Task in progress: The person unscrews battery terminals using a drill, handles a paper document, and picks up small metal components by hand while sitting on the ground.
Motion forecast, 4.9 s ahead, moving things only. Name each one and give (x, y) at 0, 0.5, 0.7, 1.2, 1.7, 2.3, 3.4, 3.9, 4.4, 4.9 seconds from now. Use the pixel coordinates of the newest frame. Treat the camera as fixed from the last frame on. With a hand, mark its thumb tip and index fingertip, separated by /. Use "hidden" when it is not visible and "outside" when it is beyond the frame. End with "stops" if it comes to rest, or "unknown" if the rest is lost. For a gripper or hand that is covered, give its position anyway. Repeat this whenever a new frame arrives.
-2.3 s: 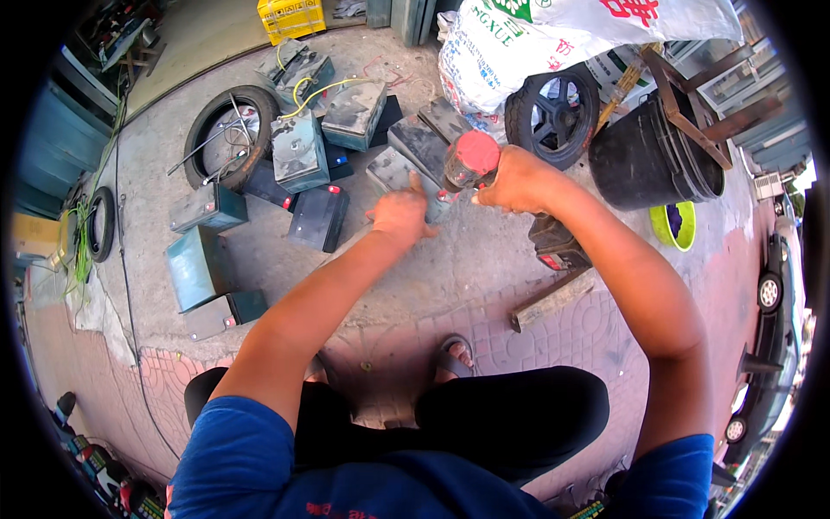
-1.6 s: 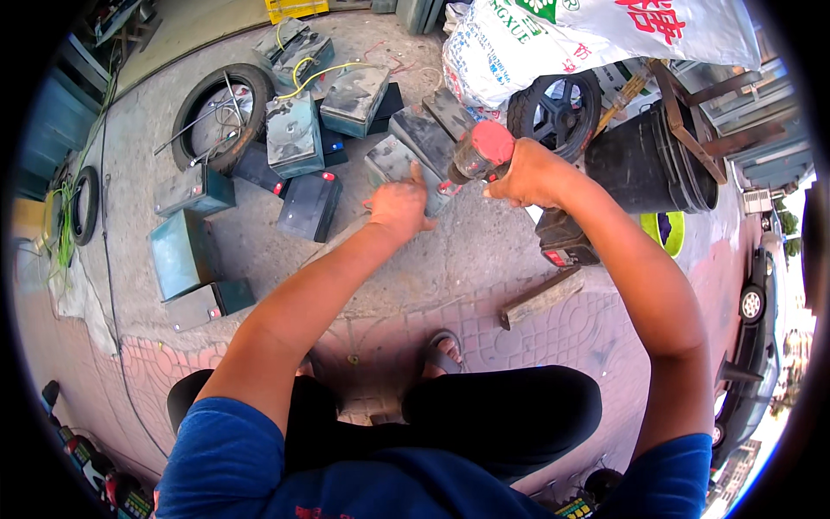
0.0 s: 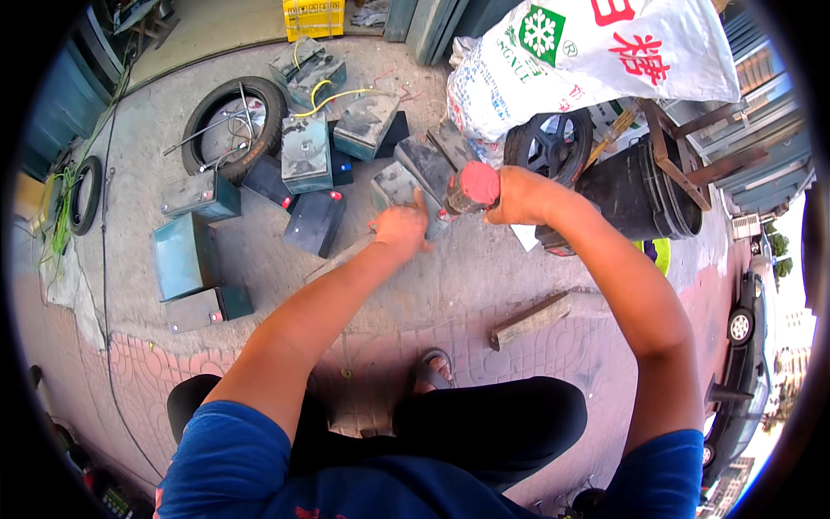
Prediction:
red and black cordless drill: (495, 202) (506, 216) (497, 216) (496, 225) (500, 231) (504, 232) (503, 230) (483, 219) (488, 225) (468, 264)
dusty grey battery with red terminal: (337, 259) (337, 259) (337, 259) (337, 259) (350, 267) (356, 267) (278, 278) (264, 276) stops
dusty grey-green battery: (405, 195) (405, 195) (405, 195) (405, 195) (405, 195) (405, 195) (405, 195) (410, 209) (400, 216) (377, 266)
left hand: (430, 249)/(415, 190) (437, 246)/(419, 190) (400, 185)/(395, 181) (231, 77)/(220, 76) (404, 281)/(399, 230) (358, 293)/(347, 251) (289, 303)/(300, 252) (388, 216)/(413, 177) (383, 229)/(401, 199) (359, 282)/(382, 249)
right hand: (490, 222)/(495, 203) (476, 222)/(491, 217) (471, 223)/(487, 219) (475, 237)/(484, 226) (482, 238)/(493, 226) (482, 237)/(493, 233) (480, 233)/(492, 227) (469, 231)/(481, 227) (473, 239)/(486, 225) (458, 293)/(467, 276)

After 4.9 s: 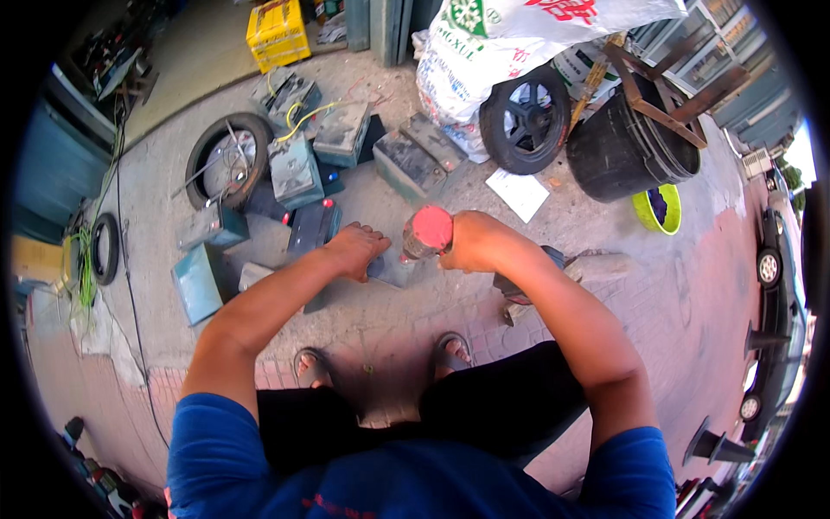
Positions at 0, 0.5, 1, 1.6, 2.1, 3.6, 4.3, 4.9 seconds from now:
red and black cordless drill: (451, 243) (441, 256) (445, 249) (441, 244) (441, 249) (445, 257) (448, 265) (435, 260)
left hand: (363, 279)/(380, 245) (399, 280)/(400, 252) (405, 281)/(407, 264) (417, 286)/(409, 252) (414, 281)/(405, 258) (387, 241)/(334, 241) (393, 237)/(346, 229) (396, 237)/(343, 227)
right hand: (444, 271)/(453, 254) (424, 282)/(440, 258) (431, 279)/(447, 264) (436, 268)/(446, 254) (444, 267)/(453, 251) (442, 277)/(449, 260) (436, 285)/(443, 267) (433, 282)/(432, 261)

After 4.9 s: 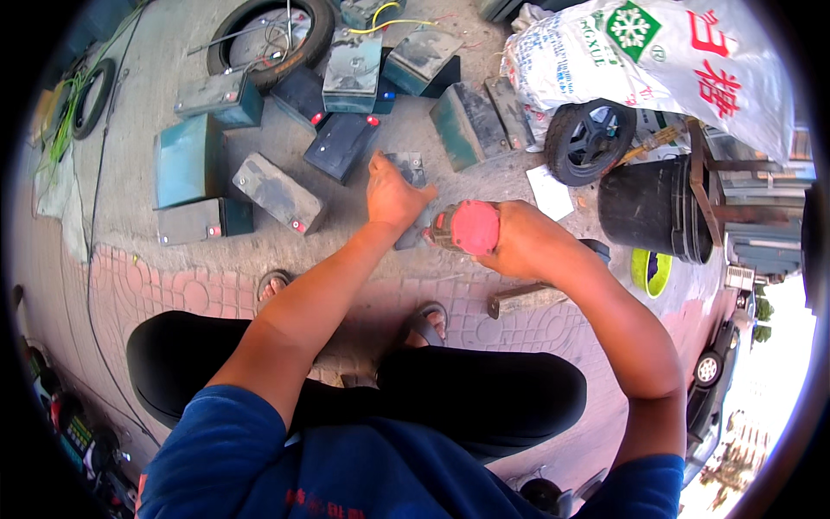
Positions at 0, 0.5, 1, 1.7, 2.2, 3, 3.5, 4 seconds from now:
red and black cordless drill: (486, 234) (485, 231) (503, 249) (543, 230) (552, 221) (557, 220) (633, 213) (647, 265)
dusty grey-green battery: (406, 199) (407, 190) (399, 201) (399, 201) (401, 194) (409, 193) (438, 230) (429, 223)
left hand: (431, 187)/(376, 153) (415, 230)/(431, 201) (433, 234)/(430, 223) (324, 83)/(303, 70) (414, 202)/(364, 158) (432, 204)/(367, 171) (416, 251)/(431, 194) (400, 246)/(397, 188)
right hand: (477, 256)/(480, 233) (472, 260)/(485, 250) (482, 267)/(488, 245) (514, 234)/(524, 223) (525, 218)/(535, 211) (534, 209)/(542, 215) (620, 194)/(629, 187) (663, 284)/(672, 260)

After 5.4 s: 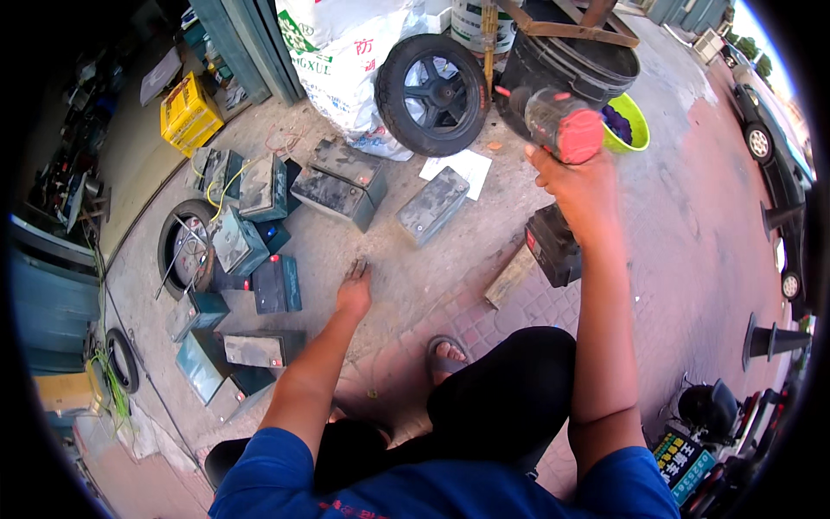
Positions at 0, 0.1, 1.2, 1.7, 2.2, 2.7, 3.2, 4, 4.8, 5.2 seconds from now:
red and black cordless drill: (560, 162) (564, 172) (506, 255) stops
white paper document: (458, 171) (458, 171) (458, 171) (458, 171) (458, 171) (457, 172) (355, 134) (208, 343) (239, 347) (248, 345)
small metal terminal screws: hidden hidden (361, 261) (330, 307) (283, 349) (277, 358) (299, 299) hidden hidden hidden
left hand: (365, 283)/(368, 266) (369, 283)/(372, 267) (370, 271)/(372, 262) (335, 314)/(339, 300) (291, 356)/(293, 344) (280, 368)/(281, 352) (298, 274)/(305, 274) (293, 256)/(306, 248) (308, 256)/(319, 245) (309, 256)/(322, 246)
right hand: (528, 150)/(541, 143) (536, 163)/(548, 158) (490, 205)/(500, 195) (481, 191)/(489, 193) (479, 193)/(486, 192) (482, 190)/(481, 189) (479, 140)/(480, 141) (362, 235)/(363, 212) (375, 237)/(374, 217) (378, 235)/(377, 217)

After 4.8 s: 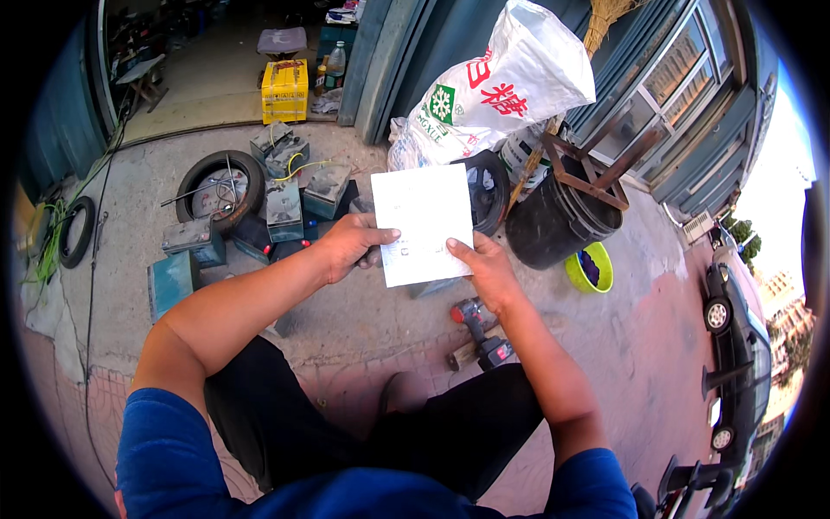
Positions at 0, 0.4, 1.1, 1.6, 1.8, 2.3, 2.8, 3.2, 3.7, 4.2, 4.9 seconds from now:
white paper document: (423, 224) (424, 227) (425, 229) (425, 232) (427, 233) (430, 238) stops

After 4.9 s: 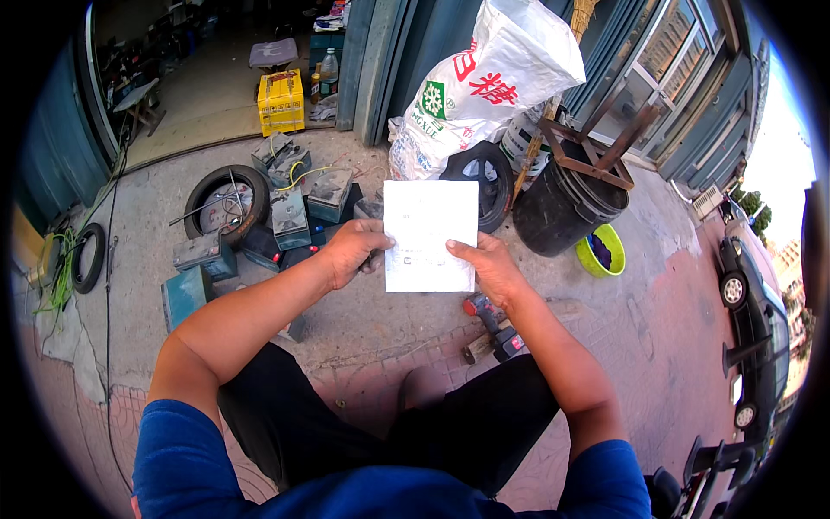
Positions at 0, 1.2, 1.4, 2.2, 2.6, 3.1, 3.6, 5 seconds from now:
white paper document: (431, 236) (429, 256) (426, 253) (419, 218) (408, 225) (396, 231) (411, 258) (442, 150)
left hand: (392, 242)/(398, 240) (409, 234)/(403, 245) (403, 226)/(399, 242) (376, 211)/(365, 206) (391, 211)/(370, 199) (388, 238)/(370, 192) (362, 263)/(375, 252) (370, 262)/(376, 253)
right hand: (450, 244)/(443, 234) (440, 248)/(438, 243) (437, 245)/(438, 242) (465, 234)/(458, 223) (443, 251)/(441, 234) (440, 255)/(439, 244) (476, 224)/(481, 219) (487, 181)/(497, 164)

